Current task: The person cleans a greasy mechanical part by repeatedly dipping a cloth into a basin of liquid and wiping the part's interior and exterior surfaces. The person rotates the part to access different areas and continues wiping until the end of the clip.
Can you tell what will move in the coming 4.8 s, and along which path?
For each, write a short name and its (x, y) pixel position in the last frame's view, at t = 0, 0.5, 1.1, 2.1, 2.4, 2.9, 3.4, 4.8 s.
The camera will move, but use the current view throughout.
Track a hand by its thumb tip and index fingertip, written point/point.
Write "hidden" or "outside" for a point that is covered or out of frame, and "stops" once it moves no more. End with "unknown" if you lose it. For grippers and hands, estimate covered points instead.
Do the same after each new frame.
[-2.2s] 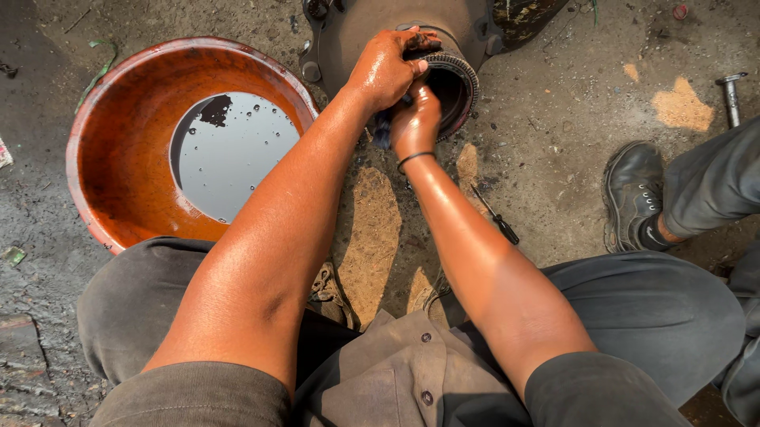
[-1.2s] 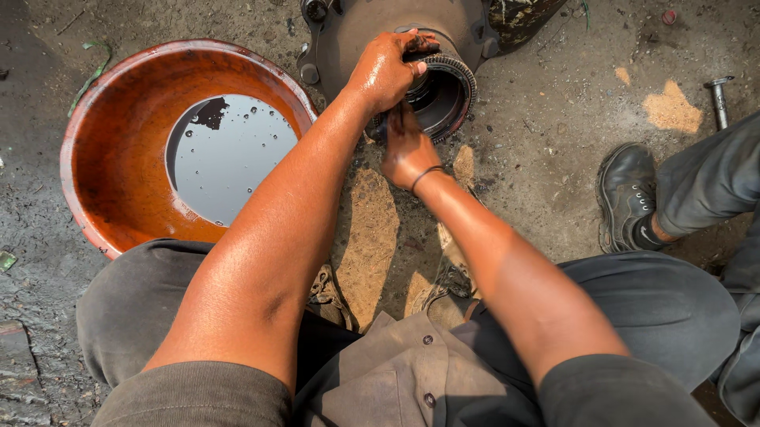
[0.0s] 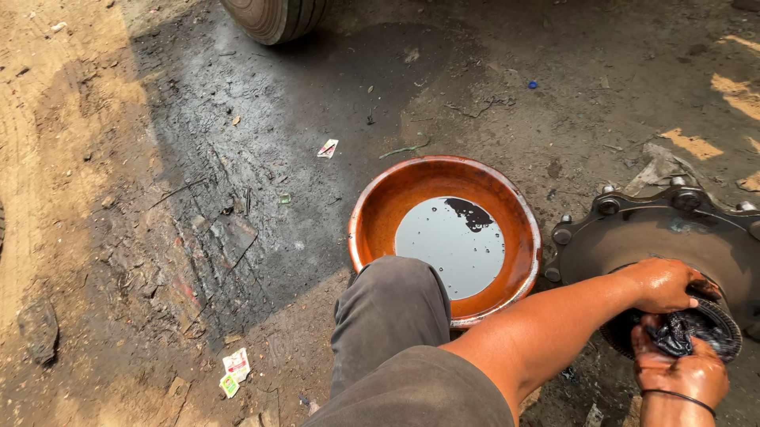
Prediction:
dark blue patterned rag: (677, 333) (657, 327) (631, 318) (685, 351) (648, 360) (613, 347) (710, 355) (651, 241)
metal wheel hub with studs: (660, 263) (695, 275) (665, 257) (666, 264) (665, 265) (665, 262) (665, 261) (654, 250)
left hand: (696, 307)/(709, 287) (713, 320)/(739, 307) (671, 292)/(689, 280) (672, 290)/(680, 266) (669, 293)/(682, 273) (669, 289)/(688, 276) (670, 291)/(685, 276) (662, 289)/(643, 272)
right hand: (684, 323)/(660, 308) (633, 319)/(654, 305) (615, 337)/(618, 324) (685, 354)/(700, 363) (670, 358)/(686, 372) (629, 358)/(636, 369) (751, 367)/(739, 360) (685, 262)/(690, 266)

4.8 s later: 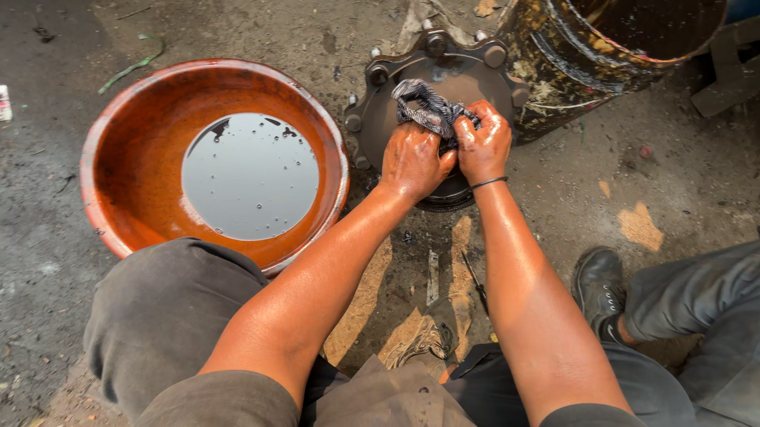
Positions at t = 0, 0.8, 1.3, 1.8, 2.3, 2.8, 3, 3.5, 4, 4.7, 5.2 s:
dark blue patterned rag: (430, 109) (271, 159) (270, 166) (241, 169) (212, 171) (287, 184) (266, 174) (281, 190) (285, 191) (290, 193) (284, 187)
metal wheel hub with studs: (436, 116) (441, 116) (438, 112) (443, 105) (449, 99) stops
left hand: (453, 154)/(434, 144) (294, 186)/(268, 172) (292, 198)/(281, 187) (264, 183)/(245, 182) (273, 187)/(240, 183) (280, 195)/(265, 184) (272, 179)/(251, 179) (283, 198)/(264, 179) (280, 198)/(254, 185) (284, 194)/(274, 182) (285, 197)/(266, 188)
right hand: (461, 118)/(466, 119) (465, 111)/(468, 106) (460, 116)/(465, 109) (446, 111)/(455, 105) stops

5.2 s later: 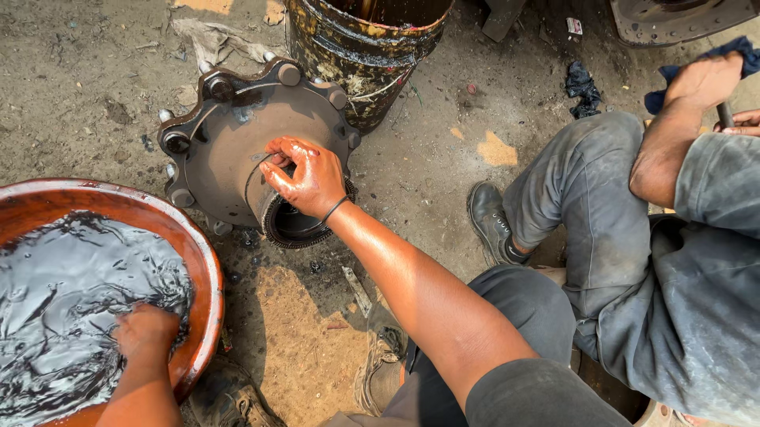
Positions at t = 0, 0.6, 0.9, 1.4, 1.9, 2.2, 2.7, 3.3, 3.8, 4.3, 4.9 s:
dark blue patterned rag: (163, 302) (147, 301) (139, 300) (147, 291) (109, 274) (94, 279) (85, 281) (69, 265) (56, 249) (121, 235) (298, 135)
metal wheel hub with studs: (266, 151) (269, 152) (279, 160) (286, 165) (285, 161) (281, 164) (281, 165) (283, 165) (284, 167) (280, 160) (272, 163)
left hand: (169, 312)/(142, 314) (154, 318)/(130, 320) (120, 293)/(118, 283) (117, 264)/(124, 262) (120, 269)/(120, 262) (100, 261)/(93, 277) (79, 260)/(86, 277) (65, 246)/(84, 267) (49, 224)/(73, 254) (153, 229)/(141, 231) (275, 120)/(243, 99)
right hand: (263, 167)/(270, 150) (266, 168)/(273, 153) (279, 168)/(286, 153) (291, 163)/(298, 153) (292, 160)/(298, 150) (287, 161)/(294, 152) (285, 160)/(292, 152) (284, 160)/(291, 152) (285, 161)/(292, 152) (283, 168)/(290, 151) (289, 159)/(286, 137)

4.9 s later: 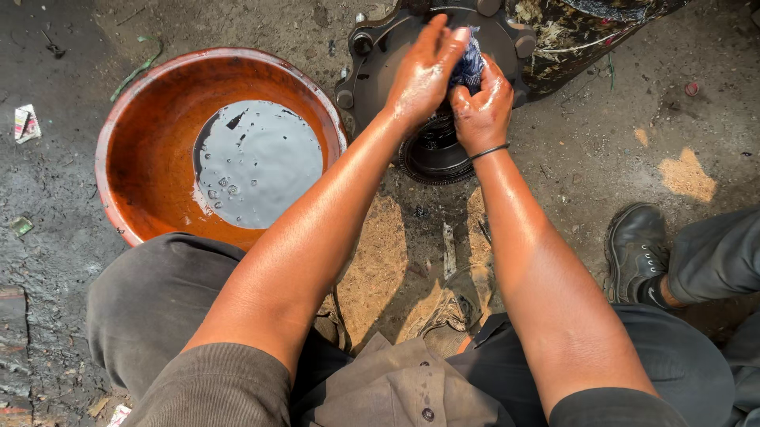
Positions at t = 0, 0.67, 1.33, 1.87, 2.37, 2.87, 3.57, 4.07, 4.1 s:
dark blue patterned rag: (468, 64) (536, 90) (434, 141) (458, 145) (443, 147) (428, 149) (482, 137) (433, 138) (424, 146)
metal wheel hub with studs: (435, 81) (449, 77) (457, 76) (458, 84) (457, 87) (451, 81) (456, 80) (452, 77) (453, 74)
left hand: (454, 42)/(433, 17) (436, 51)/outside (432, 66)/outside (432, 68)/(427, 17) (432, 67)/(426, 30) (430, 60)/(422, 40) (433, 62)/(425, 27) (430, 62)/(428, 12) (430, 62)/(427, 12)
right hand: (452, 82)/(458, 60) (522, 107)/(568, 93) (426, 174)/(436, 137) (456, 176)/(453, 152) (462, 177)/(472, 173) (431, 171)/(431, 160) (494, 137)/(480, 129) (431, 144)/(442, 127) (428, 152)/(435, 135)

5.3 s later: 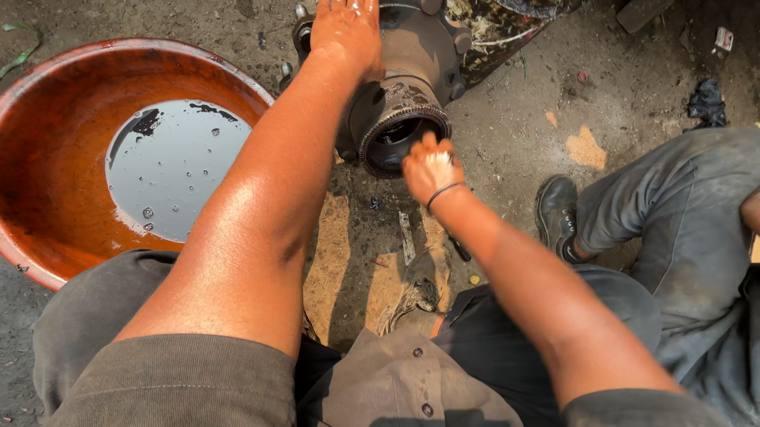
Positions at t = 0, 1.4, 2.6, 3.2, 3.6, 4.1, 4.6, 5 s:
dark blue patterned rag: hidden (432, 134) (491, 106) (404, 104) (443, 106) (446, 106) (448, 106) (410, 90)
metal wheel hub with studs: (392, 78) (405, 77) (408, 76) (406, 75) (400, 77) (405, 76) (404, 81) (400, 76)
left hand: (374, 66)/outside (378, 66)/outside (375, 66)/outside (360, 59)/outside (368, 64)/outside stops
right hand: (413, 168)/(412, 161) (449, 135)/(433, 121) (487, 108)/(486, 106) (353, 139)/(358, 132) (460, 99)/(456, 97) (371, 119)/(380, 119) (463, 103)/(452, 119) (409, 94)/(430, 87)

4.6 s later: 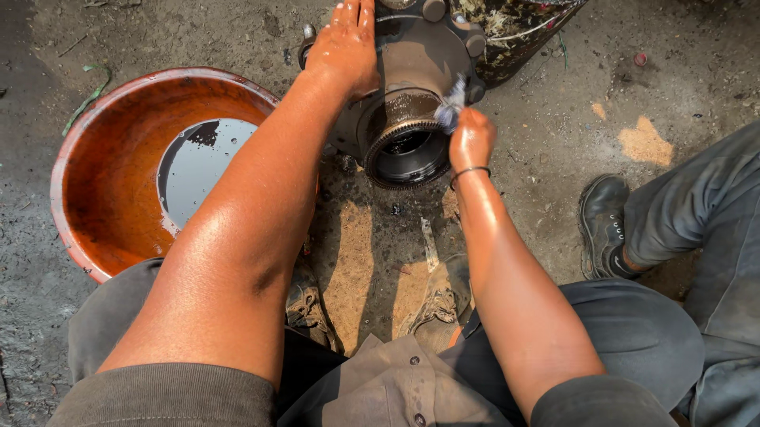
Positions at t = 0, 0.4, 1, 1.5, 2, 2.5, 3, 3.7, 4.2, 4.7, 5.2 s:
dark blue patterned rag: (450, 107) (406, 96) (440, 103) (485, 100) (410, 99) (400, 98) (431, 94) (420, 81) (454, 135) (445, 150) (437, 164)
metal wheel hub with studs: (401, 87) (396, 82) (394, 82) (393, 82) (384, 85) (396, 84) (397, 82) (397, 80) (390, 73) (394, 82) (384, 74)
left hand: (364, 71)/outside (364, 76)/outside (358, 66)/outside (362, 64)/outside (364, 75)/outside (363, 68)/outside (367, 68)/outside (365, 69)/(357, 51) (364, 70)/(359, 61) (359, 71)/(359, 62) (356, 62)/(355, 56)
right hand: (465, 103)/(455, 121) (404, 100)/(427, 91) (441, 119)/(442, 114) (510, 101)/(507, 87) (419, 91)/(424, 86) (413, 107)/(418, 98) (435, 105)/(437, 95) (431, 85)/(426, 90) (463, 113)/(448, 112) (339, 157)/(342, 142) (451, 138)/(441, 139)

